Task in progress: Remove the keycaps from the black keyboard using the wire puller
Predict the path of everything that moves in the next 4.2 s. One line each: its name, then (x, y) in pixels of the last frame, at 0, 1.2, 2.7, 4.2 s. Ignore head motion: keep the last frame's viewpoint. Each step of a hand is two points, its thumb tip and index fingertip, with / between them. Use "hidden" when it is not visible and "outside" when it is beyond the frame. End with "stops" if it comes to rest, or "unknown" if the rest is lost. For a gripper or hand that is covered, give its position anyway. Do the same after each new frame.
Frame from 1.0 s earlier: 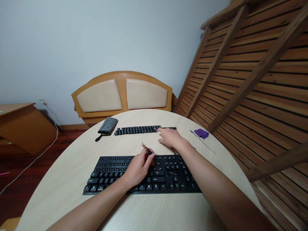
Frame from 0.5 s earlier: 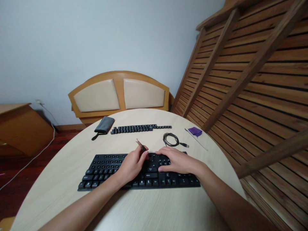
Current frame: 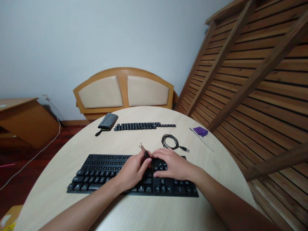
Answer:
wire keycap puller with black handle: (146, 155) (148, 157) (142, 149) (144, 149)
black keycap: hidden hidden (159, 150) (158, 127)
left hand: (151, 159)/(153, 159) (152, 160)/(154, 162) (146, 149)/(148, 148) (147, 150)/(150, 149)
right hand: (154, 177)/(151, 160) (157, 172)/(158, 167) (161, 152)/(161, 150) (160, 128)/(158, 126)

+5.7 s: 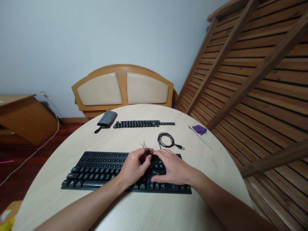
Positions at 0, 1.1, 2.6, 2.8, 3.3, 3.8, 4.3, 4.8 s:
left hand: (151, 156)/(155, 152) (154, 157)/(154, 157) (151, 150)/(152, 150) (151, 150)/(152, 150) (151, 150)/(153, 151) (151, 150)/(153, 150) (154, 155)/(154, 154) (154, 156)/(154, 160)
right hand: (152, 182)/(150, 157) (156, 169)/(157, 165) (164, 126)/(163, 124) (162, 127)/(161, 126) (162, 126)/(160, 124) (162, 126)/(160, 123) (161, 145)/(160, 146) (163, 171)/(162, 164)

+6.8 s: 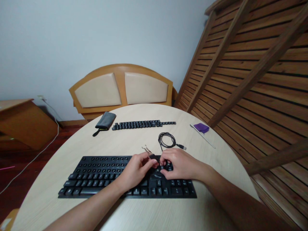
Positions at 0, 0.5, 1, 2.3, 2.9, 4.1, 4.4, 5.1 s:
black keycap: hidden (158, 163) (157, 164) (168, 124) (165, 125) stops
left hand: (157, 160)/(156, 166) (152, 154)/(152, 160) (152, 155)/(151, 162) (153, 156)/(152, 163) stops
right hand: (164, 171)/(163, 166) (160, 167)/(158, 160) (157, 166)/(154, 164) (167, 126)/(166, 123) (166, 127)/(164, 125) (165, 126)/(163, 124) (165, 126)/(163, 124) (168, 160)/(164, 159)

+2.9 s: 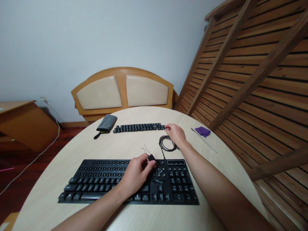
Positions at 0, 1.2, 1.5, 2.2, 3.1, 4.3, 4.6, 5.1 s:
wire keycap puller with black handle: (151, 158) (151, 158) (151, 158) (151, 158) (153, 163) (160, 173) (158, 169) (158, 167)
black keyboard: (131, 181) (131, 181) (131, 181) (129, 182) (121, 186) stops
left hand: (154, 161)/(153, 167) (154, 161)/(152, 167) (154, 160)/(153, 167) (155, 162)/(154, 167) (157, 166)/(156, 173) (162, 179)/(163, 181) (160, 173)/(160, 176) (160, 172)/(159, 178)
right hand: (167, 130)/(165, 128) (166, 129)/(164, 128) (166, 129)/(164, 127) (170, 165)/(166, 163) (163, 169)/(159, 166) (164, 182)/(165, 178) stops

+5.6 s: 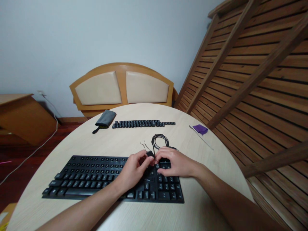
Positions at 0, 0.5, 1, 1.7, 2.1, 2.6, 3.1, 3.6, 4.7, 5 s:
wire keycap puller with black handle: (150, 154) (146, 151) (147, 152) (147, 153) (148, 153) (149, 153) (149, 153) (151, 156) (154, 156) (156, 159)
black keycap: hidden (155, 162) (164, 146) (171, 129) (167, 125) (167, 125) (167, 125) hidden (166, 125) (166, 125)
left hand: (153, 156)/(153, 164) (150, 153)/(149, 160) (150, 154)/(150, 160) (151, 155)/(151, 162) (151, 155)/(151, 162) (152, 155)/(151, 162) (152, 156)/(151, 163) (155, 159)/(156, 164) (158, 160)/(158, 166) (160, 162)/(158, 169)
right hand: (159, 171)/(157, 166) (157, 167)/(153, 164) (164, 149)/(162, 145) (171, 131)/(169, 129) (169, 127)/(166, 125) (168, 127)/(166, 124) (168, 126)/(166, 125) (165, 128)/(164, 127) (169, 168)/(165, 170) (170, 171)/(166, 171)

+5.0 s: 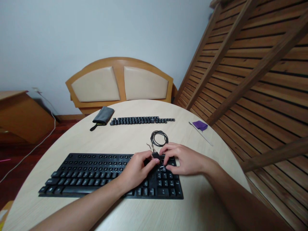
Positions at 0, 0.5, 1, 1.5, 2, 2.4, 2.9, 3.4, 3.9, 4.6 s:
wire keycap puller with black handle: (155, 155) (159, 163) (155, 156) (152, 151) stops
black keycap: hidden hidden hidden (159, 163) (157, 162) (159, 162) (176, 133) (174, 125) (169, 121) (169, 122)
left hand: (159, 159)/(158, 165) (163, 166)/(162, 171) (158, 159)/(158, 166) (155, 154)/(153, 161) stops
right hand: (169, 167)/(166, 168) (168, 172)/(165, 168) (166, 172)/(166, 167) (162, 168)/(160, 162) (158, 167)/(155, 162) (160, 169)/(159, 163) (175, 135)/(174, 132) (174, 128)/(172, 126) (170, 123)/(168, 121) (169, 123)/(168, 120)

